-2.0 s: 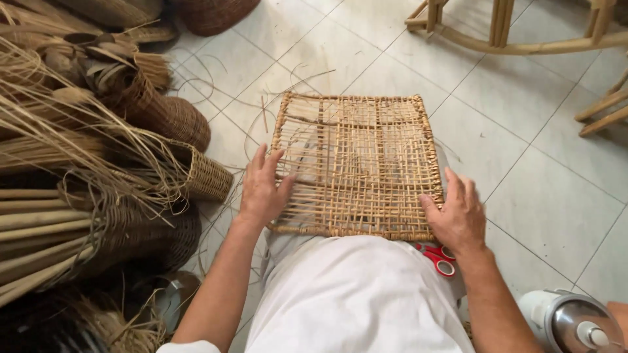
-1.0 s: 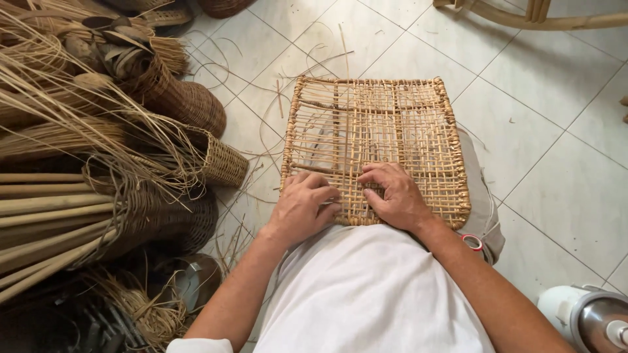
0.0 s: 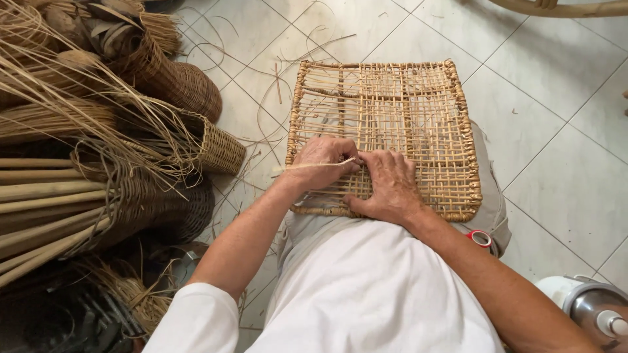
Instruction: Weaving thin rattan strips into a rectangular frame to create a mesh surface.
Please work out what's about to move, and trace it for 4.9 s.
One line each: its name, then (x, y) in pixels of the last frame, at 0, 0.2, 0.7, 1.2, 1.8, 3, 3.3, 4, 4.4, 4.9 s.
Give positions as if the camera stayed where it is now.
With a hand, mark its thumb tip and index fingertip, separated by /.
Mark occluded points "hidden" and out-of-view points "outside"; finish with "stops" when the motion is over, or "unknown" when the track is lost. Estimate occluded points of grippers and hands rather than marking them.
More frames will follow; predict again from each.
short brown rattan strip: (316, 165) (342, 162) (347, 124) (352, 85) (354, 97) (341, 82) (347, 61) (364, 61) (353, 85) (380, 78)
left hand: (354, 169)/(350, 165) (354, 169)/(349, 164) (352, 168)/(348, 163) (351, 157)/(347, 153) (353, 152)/(347, 149) (340, 64)/(336, 63) (350, 96)/(348, 75) (306, 156)/(279, 121) (313, 195)/(293, 154) (125, 110)/(110, 99)
right hand: (343, 201)/(359, 157) (341, 202)/(358, 152) (344, 200)/(358, 154) (378, 180)/(374, 161) (377, 181)/(372, 167) (363, 148)/(357, 130) (344, 148)/(336, 127) (357, 162)/(351, 133) (369, 172)/(366, 144) (377, 175)/(377, 148)

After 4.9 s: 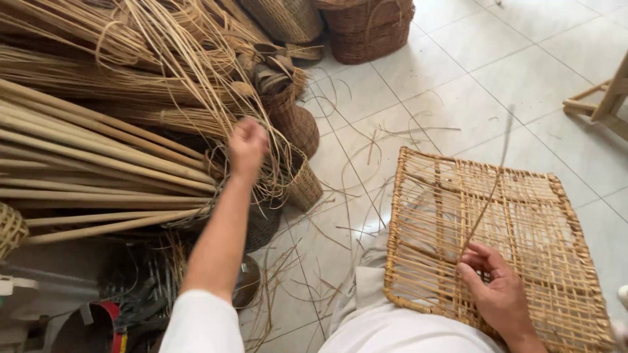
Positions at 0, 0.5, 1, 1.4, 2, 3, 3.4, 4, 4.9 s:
rectangular woven rattan frame: (488, 245) (493, 236) (498, 241) (494, 233) (482, 235) (504, 254) stops
short brown rattan strip: (495, 184) (495, 180) (502, 179) (499, 177) (486, 174) (505, 187) stops
long pale rattan strip: hidden hidden hidden (250, 173) (294, 197) (371, 211) (359, 199) (496, 227) (504, 338)
left hand: (263, 133)/(256, 122) (172, 84)/(165, 81) (245, 142)/(228, 132) (263, 174)/(252, 179) (304, 206)/(304, 207) (353, 187)/(350, 191) (315, 168)/(318, 172) (353, 220)/(366, 200) (495, 336)/(508, 332)

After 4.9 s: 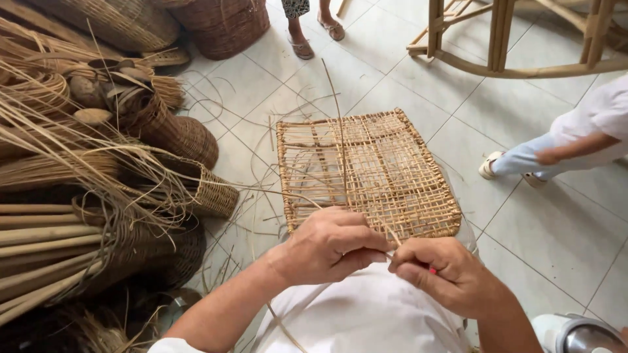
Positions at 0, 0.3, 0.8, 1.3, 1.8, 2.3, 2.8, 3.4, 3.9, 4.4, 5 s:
long pale rattan strip: (389, 255) (382, 264) (369, 216) (398, 173) (420, 193) (365, 105) outside (364, 244) (380, 243) (272, 180) (307, 196)
left hand: (378, 256)/(384, 249) (372, 262)/(364, 259) (227, 181)/(222, 183) (217, 162)/(210, 177) (178, 117)/(171, 112) (307, 175)/(303, 177) (248, 17)/(263, 20) (350, 224)/(350, 220) (360, 219)/(361, 205) (367, 226)/(351, 224) (377, 250)/(371, 244)
right hand: (402, 272)/(400, 276) (398, 274)/(392, 275) (533, 271)/(513, 278) (577, 242)/(557, 255) (514, 245)/(500, 257) (553, 231)/(554, 252) outside (387, 251)/(380, 256) (403, 246)/(389, 251) (402, 249)/(387, 238) (396, 261)/(386, 257)

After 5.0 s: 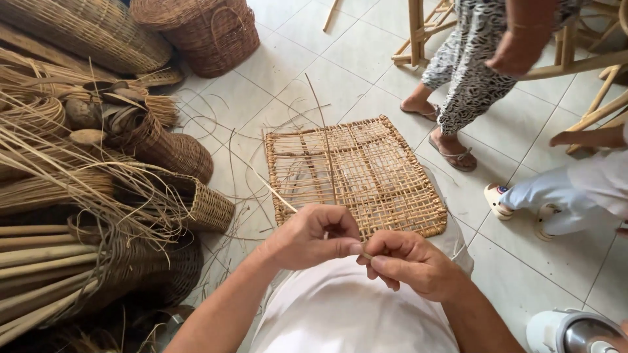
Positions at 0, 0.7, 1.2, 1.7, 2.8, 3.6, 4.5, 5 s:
long pale rattan strip: (286, 204) (362, 244) (287, 206) (306, 191) (343, 202) (330, 202) (354, 195) (357, 229)
left hand: (356, 253)/(350, 248) (353, 250)/(350, 250) (350, 261)/(354, 257) (345, 248)/(347, 240) (338, 260)/(340, 255) (350, 269)/(349, 251) (371, 250)/(370, 250) (357, 228)/(357, 213)
right hand: (377, 263)/(367, 261) (372, 254)/(368, 246) (373, 269)/(369, 269) (363, 256)/(360, 251) (355, 260)/(352, 260) (363, 263)/(360, 260) (387, 263)/(387, 266) (410, 277)/(407, 276)

